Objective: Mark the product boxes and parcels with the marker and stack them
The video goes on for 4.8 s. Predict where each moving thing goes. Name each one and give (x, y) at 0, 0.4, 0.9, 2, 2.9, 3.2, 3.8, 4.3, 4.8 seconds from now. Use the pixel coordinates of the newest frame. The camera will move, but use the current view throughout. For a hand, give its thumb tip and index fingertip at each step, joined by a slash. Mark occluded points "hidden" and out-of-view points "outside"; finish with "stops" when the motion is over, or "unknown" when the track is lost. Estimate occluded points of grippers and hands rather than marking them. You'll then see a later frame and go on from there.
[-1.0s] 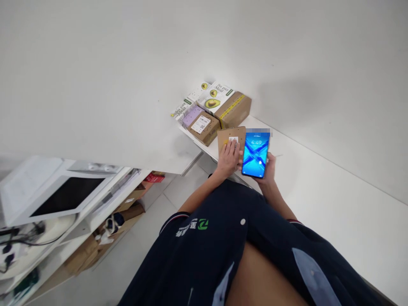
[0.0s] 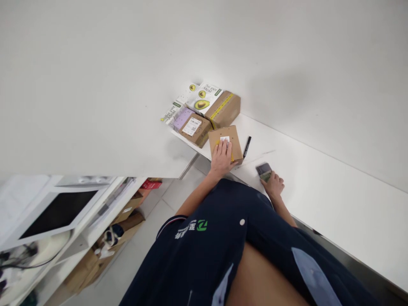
brown cardboard parcel with small white label: (226, 145) (227, 143) (227, 139) (286, 136) (288, 137) stops
brown cardboard parcel with printed 22 logo: (195, 129) (195, 129) (195, 129) (195, 129) (207, 143) (228, 156) (227, 148) stops
left hand: (236, 162)/(230, 143) (232, 156)/(229, 140) (216, 152)/(218, 148) (233, 161)/(235, 156) (219, 152)/(203, 141) (230, 168)/(216, 154) (227, 165)/(216, 151) (221, 159)/(219, 159) (221, 157)/(215, 154)
right hand: (262, 178)/(272, 171) (247, 152)/(253, 140) (234, 146)/(241, 131) (282, 148)/(285, 137) (280, 140)/(286, 132) (236, 156)/(243, 148) (236, 159)/(238, 148) (244, 159)/(241, 153) (243, 150)/(248, 149)

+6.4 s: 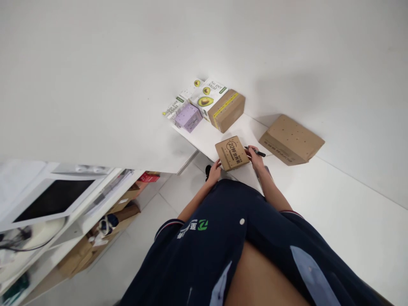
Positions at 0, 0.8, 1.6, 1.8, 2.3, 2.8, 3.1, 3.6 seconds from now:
black marker: (257, 152) (237, 148) (237, 147) (237, 147) (237, 147) (262, 144) (255, 147) hidden
right hand: (249, 147)/(248, 147) (229, 144)/(229, 141) (229, 144)/(230, 146) (229, 143)/(230, 146) (230, 144)/(230, 146) (255, 136)/(253, 138) (251, 155)/(252, 157) (254, 160)/(260, 158)

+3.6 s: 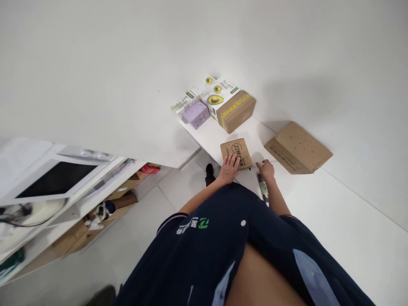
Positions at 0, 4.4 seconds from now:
smartphone: (263, 188) (245, 158)
right hand: (257, 164)/(262, 162) (252, 154)/(240, 153)

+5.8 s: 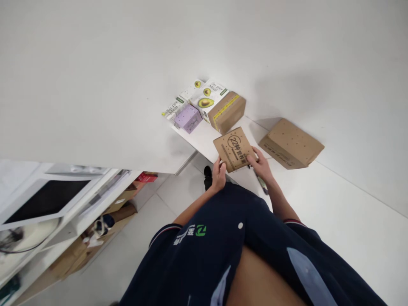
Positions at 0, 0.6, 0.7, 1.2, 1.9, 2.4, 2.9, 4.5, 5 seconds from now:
brown cardboard parcel with printed 22 logo: (234, 150) (317, 134) (315, 137) (317, 133) stops
long brown parcel with yellow tape: (228, 112) (228, 112) (228, 112) (228, 111) (226, 146) (225, 155) (221, 159) (224, 157) (224, 157)
black marker: (244, 153) (244, 153) (244, 153) (244, 153) (245, 157) (248, 160) (245, 156) (247, 163) (246, 157)
left hand: (224, 163)/(223, 155) (274, 169)/(277, 156) (261, 159)/(263, 151) (226, 127)/(215, 112) (223, 168)/(215, 151) (215, 165)/(210, 155) (200, 163)/(211, 161) unknown

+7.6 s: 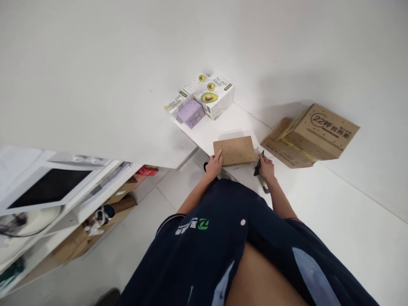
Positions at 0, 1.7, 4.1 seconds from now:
smartphone: (264, 183) (228, 157) (263, 171)
right hand: (259, 165)/(258, 155) (233, 150)/(225, 154) (260, 175)/(268, 168)

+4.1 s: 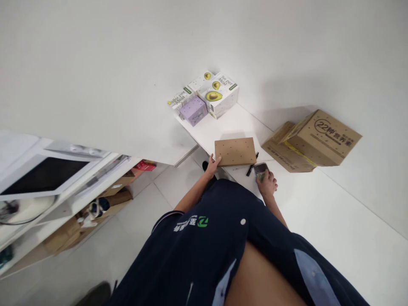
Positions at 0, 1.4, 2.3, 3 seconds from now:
long brown parcel with yellow tape: hidden (247, 119) (258, 125) (259, 125)
small purple box: (193, 110) (193, 110) (193, 108) (208, 129)
right hand: (258, 177)/(267, 170) (243, 136)/(252, 119) (261, 137)/(260, 125) (259, 136)/(260, 124)

